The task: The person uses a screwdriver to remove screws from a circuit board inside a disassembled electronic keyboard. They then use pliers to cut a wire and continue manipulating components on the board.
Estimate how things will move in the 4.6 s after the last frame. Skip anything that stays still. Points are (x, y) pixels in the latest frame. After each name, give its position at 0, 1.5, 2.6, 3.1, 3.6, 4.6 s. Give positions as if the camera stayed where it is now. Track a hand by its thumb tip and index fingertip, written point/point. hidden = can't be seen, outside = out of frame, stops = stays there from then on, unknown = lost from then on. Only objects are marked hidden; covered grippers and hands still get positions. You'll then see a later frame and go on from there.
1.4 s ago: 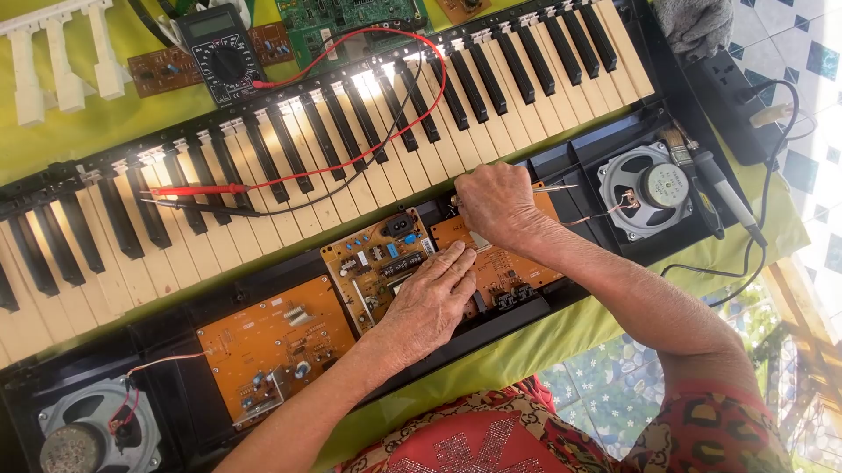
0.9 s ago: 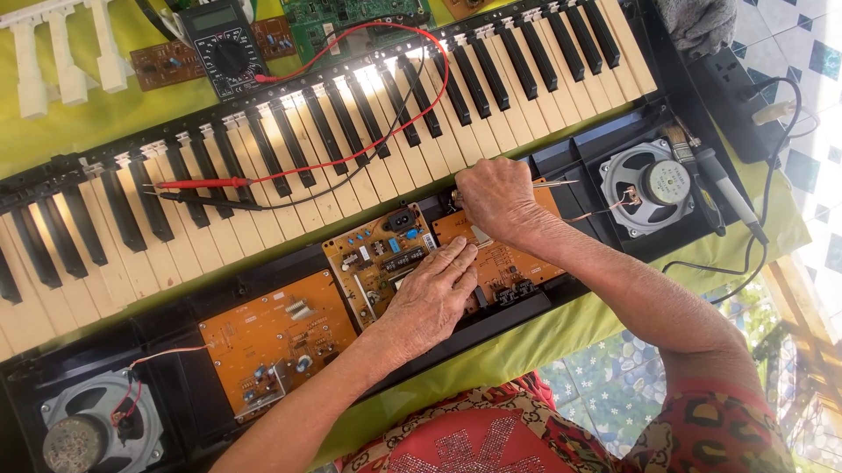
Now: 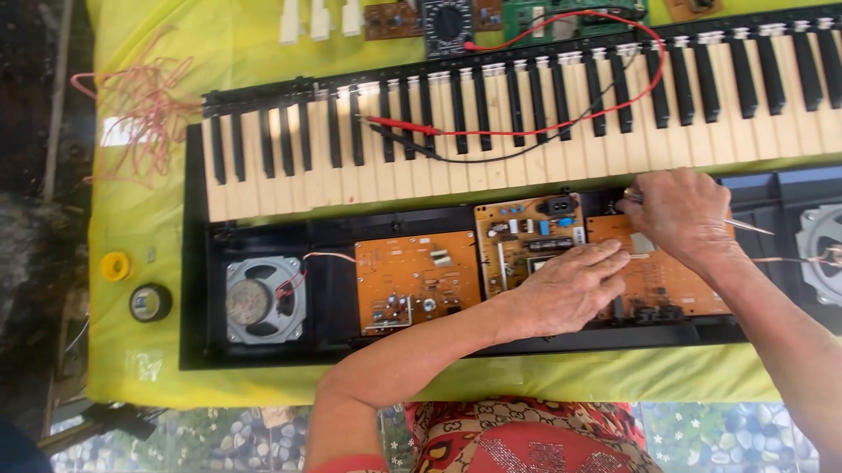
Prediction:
small screwdriver with clear handle and brass cap: (726, 222) (764, 239) (728, 276) (731, 284) (714, 283) (740, 279)
right hand: (624, 203)/(641, 202) (707, 251)/(698, 239) (694, 274)/(698, 276) (680, 265)/(662, 237) (675, 270)/(685, 285) (715, 276)/(731, 280)

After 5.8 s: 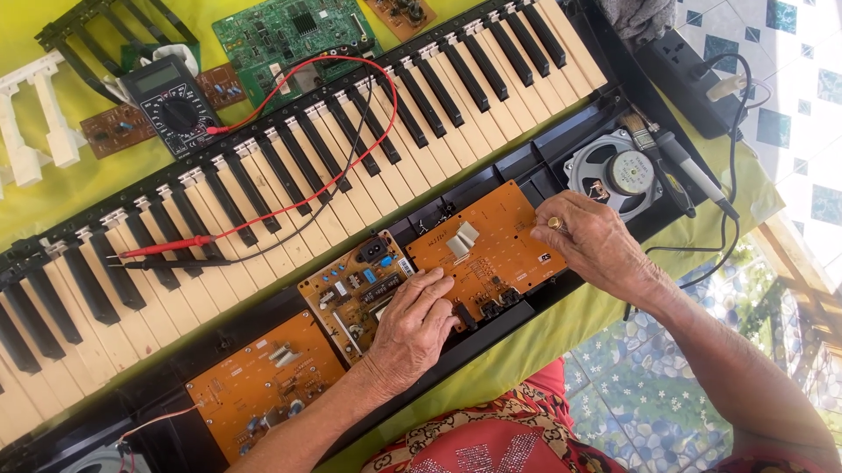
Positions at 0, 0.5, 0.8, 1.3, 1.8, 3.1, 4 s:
left hand: (458, 315)/(445, 311) (460, 306)/(450, 302) (456, 309)/(447, 309) (456, 302)/(447, 309) (454, 301)/(445, 315) (454, 331)/(419, 239) (453, 314)/(423, 248)

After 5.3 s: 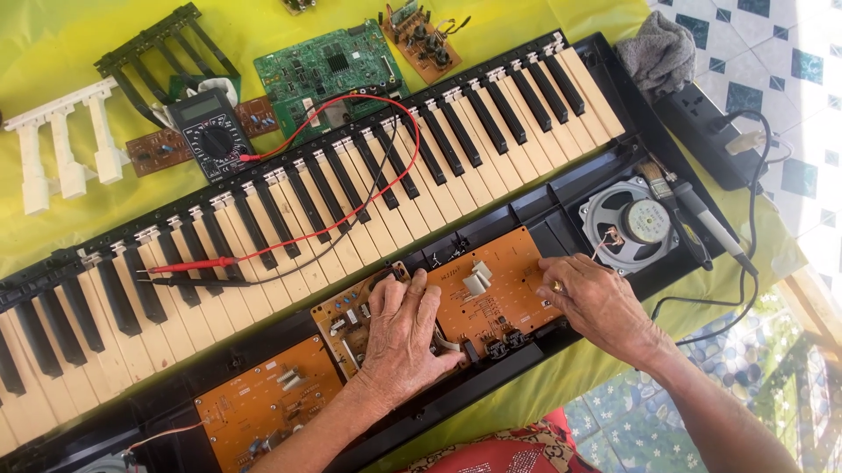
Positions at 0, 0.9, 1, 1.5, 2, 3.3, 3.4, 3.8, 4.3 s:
small screwdriver with clear handle and brass cap: (556, 286) (561, 289) (562, 289) (558, 282) (566, 282) (555, 284) (553, 296) (480, 362) (472, 353)
left hand: (458, 348)/(433, 292) (455, 359)/(431, 296) (455, 357)/(430, 299) (458, 356)/(431, 299) (454, 351)/(432, 299) (449, 358)/(435, 306) (448, 358)/(436, 306) (451, 360)/(437, 304) (454, 364)/(435, 296)
right hand: (540, 291)/(548, 284) (540, 293)/(552, 293) (543, 294)/(553, 292) (540, 287)/(549, 288) (544, 288)/(555, 288) (533, 286)/(545, 284) (533, 293)/(537, 290) (467, 365)/(467, 371) (454, 352)/(464, 351)

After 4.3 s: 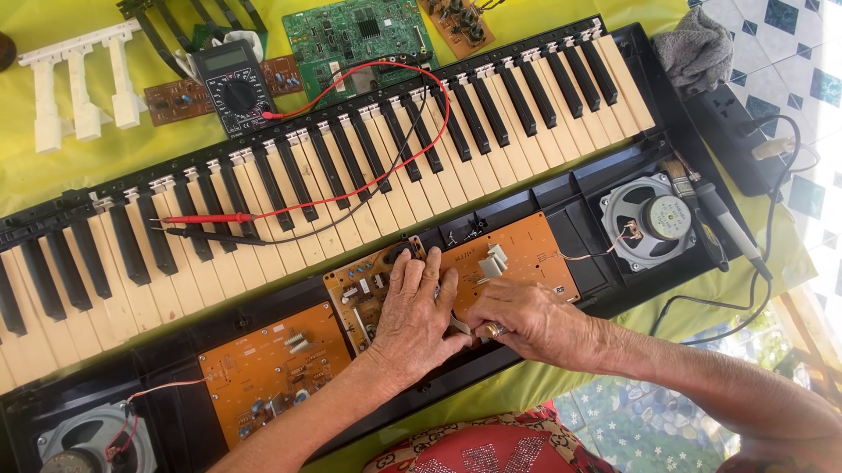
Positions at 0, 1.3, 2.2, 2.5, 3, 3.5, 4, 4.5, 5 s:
small screwdriver with clear handle and brass cap: (489, 330) (423, 334) (415, 332) (413, 334) (350, 360) (347, 370) (351, 365) (358, 368) (363, 355)
left hand: (464, 343)/(451, 274) (436, 310)/(446, 318) (455, 337)/(461, 341) (454, 342)/(462, 345) (380, 354)/(391, 349) (377, 360)/(388, 356) (380, 358)/(392, 357) (389, 364)/(398, 361) (397, 361)/(406, 359)
right hand: (472, 327)/(481, 327) (486, 444)/(456, 428) (475, 350)/(462, 333) (476, 358)/(463, 339) (454, 346)/(478, 344) (458, 352)/(475, 345) (454, 351)/(472, 350) (459, 353)/(470, 344) (471, 345)/(476, 341)

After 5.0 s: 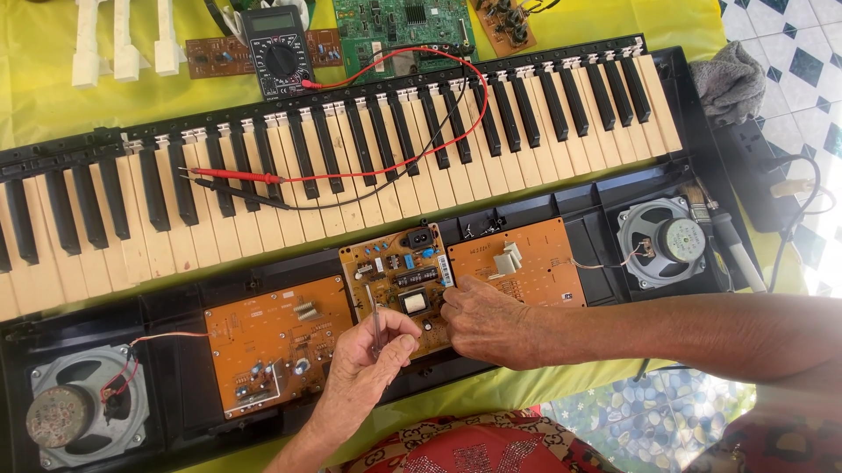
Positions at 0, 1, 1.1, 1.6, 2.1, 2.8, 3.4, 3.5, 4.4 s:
small screwdriver with clear handle and brass cap: (376, 328) (389, 344) (389, 345) (443, 347) (563, 347) (538, 356) (535, 353) (534, 352) (517, 355)
left hand: (410, 339)/(418, 339) (421, 346)/(429, 345) (421, 346)/(429, 346) (431, 276)/(478, 286) (452, 348)/(467, 332) (460, 367)/(476, 341) stops
right hand: (477, 338)/(482, 334) (474, 335)/(481, 337) (475, 338)/(484, 337) (481, 364)/(441, 398) (565, 362)/(563, 339) (541, 372)/(542, 350) (536, 367)/(539, 349) (534, 369)/(538, 348) (515, 372)/(537, 360)

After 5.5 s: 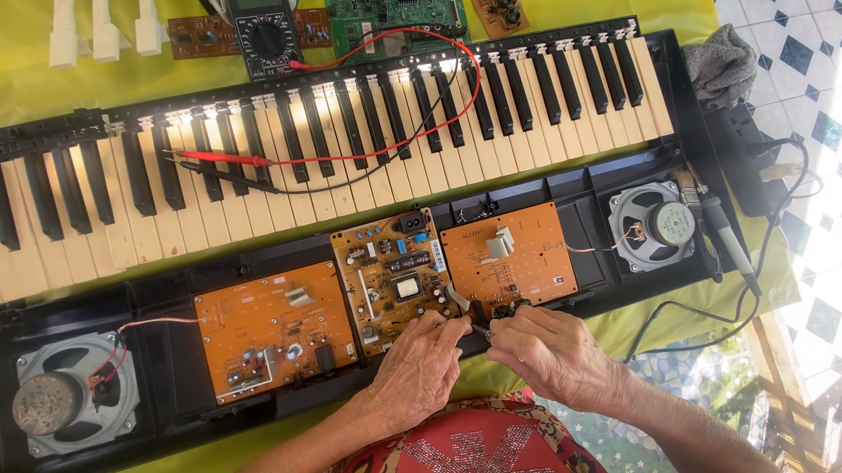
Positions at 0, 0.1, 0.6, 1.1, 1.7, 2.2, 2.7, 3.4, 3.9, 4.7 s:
small screwdriver with clear handle and brass cap: (489, 336) (485, 335) (477, 328) (476, 331) (484, 330) (483, 330) (479, 329) (495, 325) (503, 323) (488, 323)
left hand: (452, 358)/(468, 327) (450, 359)/(469, 327) (452, 358)/(469, 326) (450, 359)/(469, 327) (454, 356)/(469, 325) (451, 357)/(468, 324) (455, 358)/(468, 326) (499, 329)/(477, 317) (498, 332)/(481, 331) (487, 333)/(489, 331)
right hand: (489, 353)/(495, 337) (487, 354)/(495, 345) (485, 342)/(482, 322) (483, 343)/(483, 333) (492, 344)/(493, 333) (505, 344)/(492, 345) (497, 340)/(491, 340) (470, 349)/(486, 313) (472, 335)/(482, 316) (483, 344)/(471, 333)

